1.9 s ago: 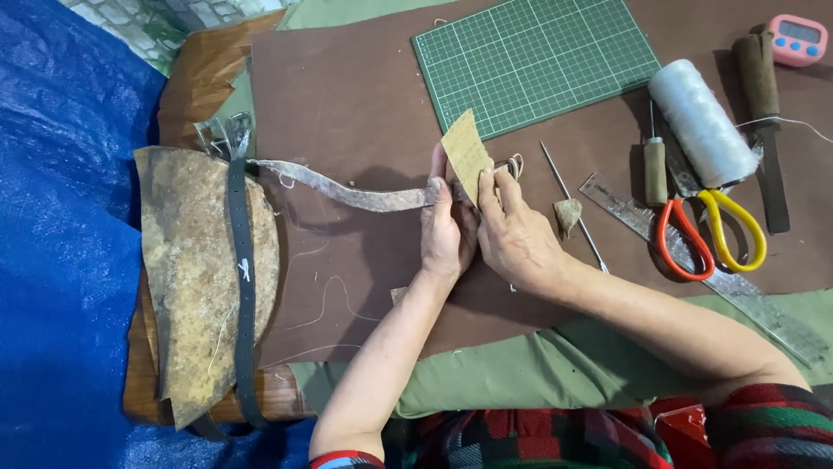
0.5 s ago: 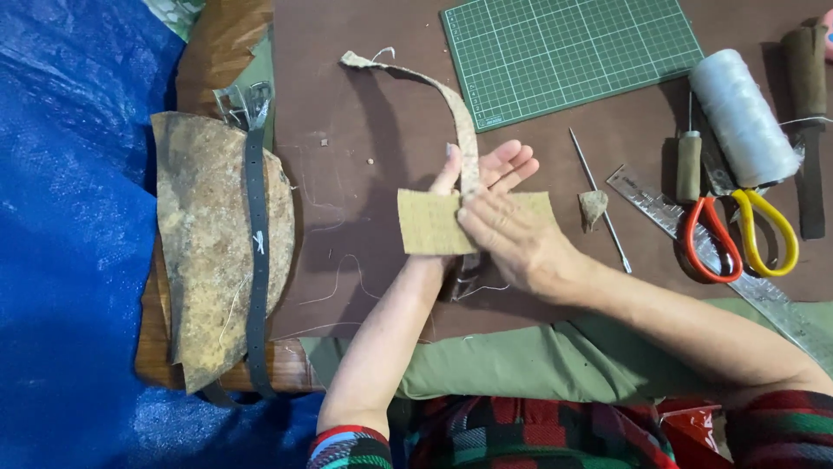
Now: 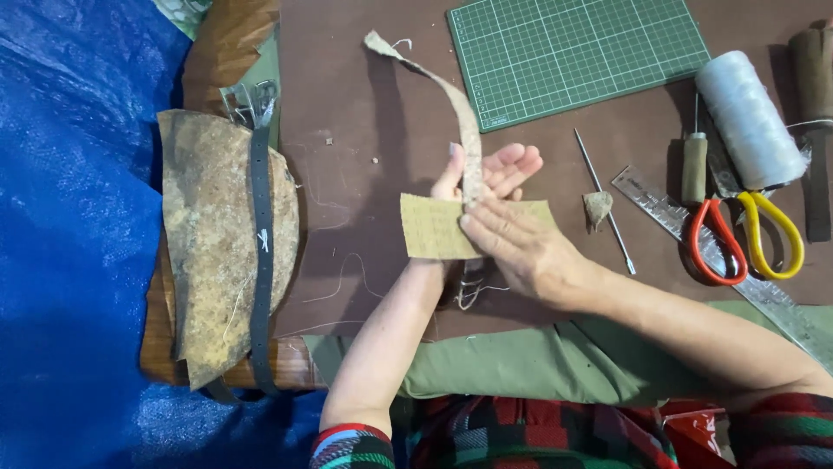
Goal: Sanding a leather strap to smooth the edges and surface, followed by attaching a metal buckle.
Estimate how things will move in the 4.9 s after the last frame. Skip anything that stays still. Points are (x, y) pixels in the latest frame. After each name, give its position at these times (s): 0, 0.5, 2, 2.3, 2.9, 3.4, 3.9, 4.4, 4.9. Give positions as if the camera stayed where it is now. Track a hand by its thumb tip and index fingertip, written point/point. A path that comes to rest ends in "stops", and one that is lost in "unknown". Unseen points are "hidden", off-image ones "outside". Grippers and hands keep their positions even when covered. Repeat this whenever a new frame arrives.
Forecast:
leather strap with buckle: (471, 159) (462, 155) (513, 120) (515, 103) (494, 118) (481, 118) (480, 122) (488, 122) (502, 113)
sandpaper sheet: (469, 228) (467, 222) (515, 179) (526, 143) (495, 174) (484, 184) (483, 191) (491, 176) (506, 157)
left hand: (450, 145)/(519, 147) (440, 142)/(507, 142) (488, 82)/(566, 78) (493, 84)/(566, 89) (473, 87)/(538, 82) (456, 84)/(522, 76) (453, 90)/(518, 80) (466, 90)/(529, 84) (481, 85)/(547, 85)
right hand: (493, 247)/(464, 224) (488, 239)/(462, 219) (542, 197)/(506, 178) (558, 165)/(527, 146) (521, 200)/(492, 177) (508, 201)/(478, 183) (509, 206)/(479, 190) (515, 195)/(485, 179) (526, 183)/(506, 161)

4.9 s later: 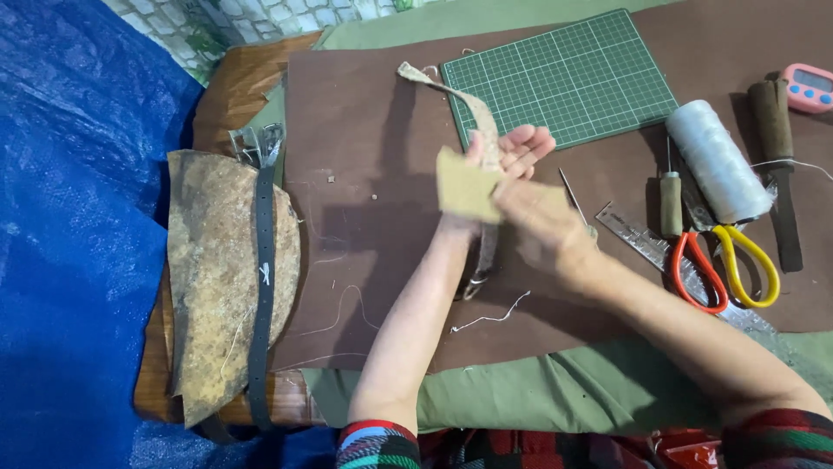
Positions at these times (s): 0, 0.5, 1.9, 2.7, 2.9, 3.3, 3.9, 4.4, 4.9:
leather strap with buckle: (491, 154) (482, 158) (474, 144) (490, 138) (477, 157) (416, 198) (425, 181) (443, 195) (438, 188)
sandpaper sheet: (495, 194) (485, 214) (592, 143) (516, 196) (495, 228) (550, 175) (484, 259) (520, 211) (469, 310)
left hand: (471, 129)/(530, 129) (457, 130)/(519, 125) (451, 118)/(463, 84) (479, 127)/(515, 96) (463, 126)/(499, 101) (362, 115)/(384, 87) (370, 126)/(433, 77) (397, 114)/(451, 84) (395, 113)/(444, 83)
right hand: (513, 218)/(494, 198) (502, 232)/(480, 218) (614, 192)/(611, 171) (551, 206)/(534, 197) (532, 253)/(504, 238) (583, 209)/(573, 199) (511, 270)/(501, 268) (551, 237)/(546, 240) (517, 317)/(491, 294)

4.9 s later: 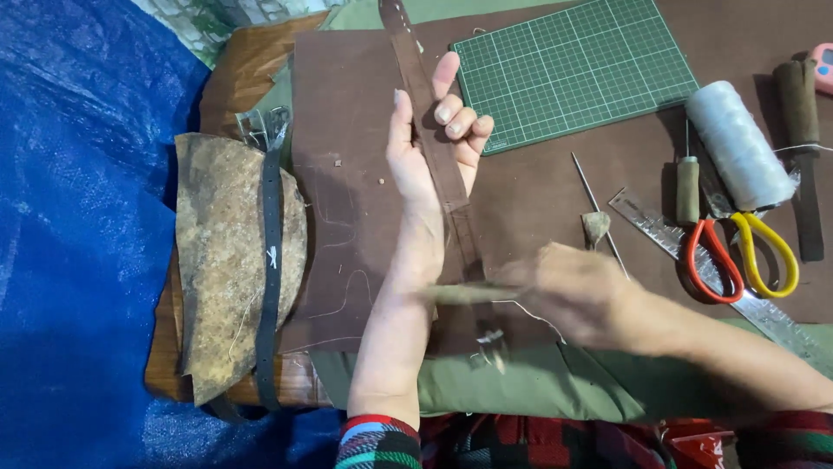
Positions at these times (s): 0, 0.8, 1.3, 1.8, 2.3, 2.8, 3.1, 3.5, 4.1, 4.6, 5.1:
leather strap with buckle: (445, 169) (514, 185) (523, 139) (521, 141) (516, 143) (520, 142) (517, 143) (514, 143) (529, 135) (524, 140) (517, 141)
sandpaper sheet: (475, 293) (559, 115) (529, 138) (507, 152) (506, 192) (524, 187) (517, 208) (519, 204) (542, 176) (539, 181) (523, 202)
left hand: (402, 91)/(453, 59) (519, 211)/(518, 187) (457, 188)/(491, 199) (434, 185)/(497, 197) (413, 185)/(489, 208) (406, 186)/(487, 198) (404, 185)/(482, 203) (403, 189)/(478, 200) (411, 184)/(492, 190) (409, 187)/(484, 193) (410, 191)/(482, 208)
right hand: (524, 300)/(498, 277) (562, 115)/(568, 113) (547, 161)/(542, 150) (526, 190)/(517, 181) (507, 208)/(490, 195) (514, 217)/(484, 194) (502, 245)/(473, 221) (501, 235)/(474, 212) (522, 198)/(498, 173) (522, 203)/(495, 184) (504, 230)/(477, 208)

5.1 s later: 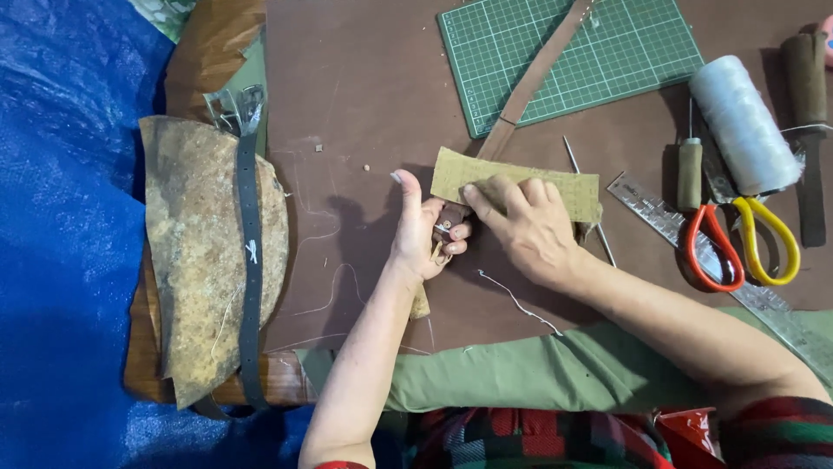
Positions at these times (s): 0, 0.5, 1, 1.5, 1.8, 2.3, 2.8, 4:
leather strap with buckle: (509, 120) (498, 123) (501, 121) (507, 115) (498, 161) (501, 145) (496, 156) (482, 165)
sandpaper sheet: (515, 186) (513, 178) (524, 160) (514, 146) (531, 113) (567, 98) (527, 118) (542, 146)
long metal needle: (599, 228) (599, 228) (599, 228) (599, 228) (599, 228) (599, 228) (648, 171) (641, 192)
left hand: (394, 176)/(472, 192) (395, 175)/(470, 186) (397, 171)/(471, 175) (405, 166)/(475, 179) (434, 222)/(445, 209) (489, 171)/(479, 162) (489, 185)/(485, 165) (481, 183)/(485, 170)
right hand: (496, 216)/(467, 194) (494, 210)/(470, 184) (506, 186)/(478, 164) (500, 176)/(486, 153) (554, 146)/(559, 100) (579, 105)/(568, 65) (532, 144)/(510, 114) (524, 163)/(505, 130)

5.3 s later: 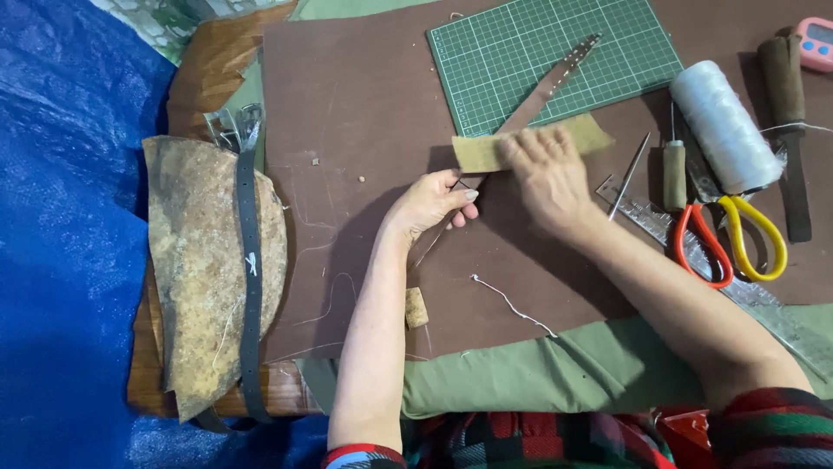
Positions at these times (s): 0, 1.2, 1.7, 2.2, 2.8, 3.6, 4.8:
leather strap with buckle: (470, 180) (465, 170) (464, 196) (464, 194) (451, 178) (440, 179) (522, 191)
sandpaper sheet: (531, 145) (545, 89) (491, 175) (483, 167) (458, 227) (435, 264) (549, 131)
left hand: (477, 196)/(479, 185) (459, 163)/(479, 156) (459, 178)/(464, 173) (455, 191)/(473, 167) (439, 152)/(441, 132) (425, 154)/(427, 132) (518, 188)/(521, 172)
right hand: (519, 166)/(502, 141) (562, 128)/(565, 100) (488, 198)/(466, 177) (490, 190)/(467, 170) (468, 250)/(442, 230) (468, 287)/(435, 269) (511, 140)/(518, 154)

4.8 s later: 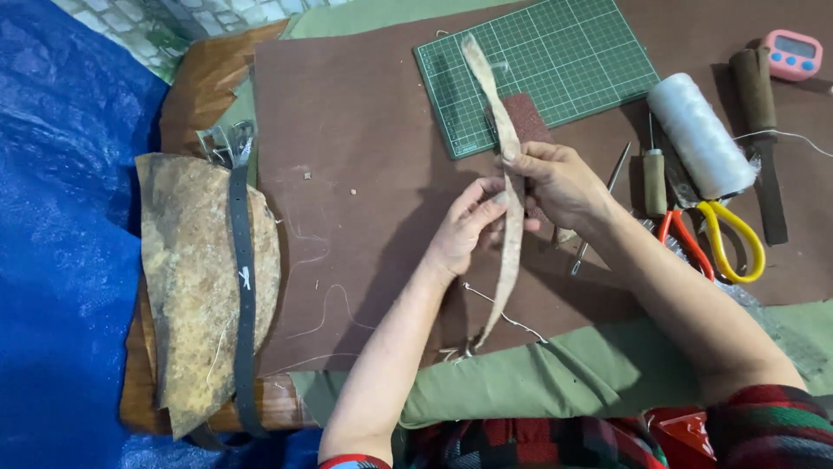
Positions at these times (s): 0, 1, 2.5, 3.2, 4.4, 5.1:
leather strap with buckle: (514, 202) (472, 254) (474, 264) (475, 283) (484, 280) (452, 276)
left hand: (510, 199)/(513, 183) (484, 186)/(493, 181) (460, 176)/(483, 171) (507, 195)/(522, 212) (515, 210)/(521, 218) (504, 197)/(485, 170)
right hand: (502, 153)/(509, 165) (483, 197)/(498, 167) (505, 190)/(505, 184) (529, 147)/(529, 139) (571, 115)/(552, 111) (515, 163)/(507, 169)

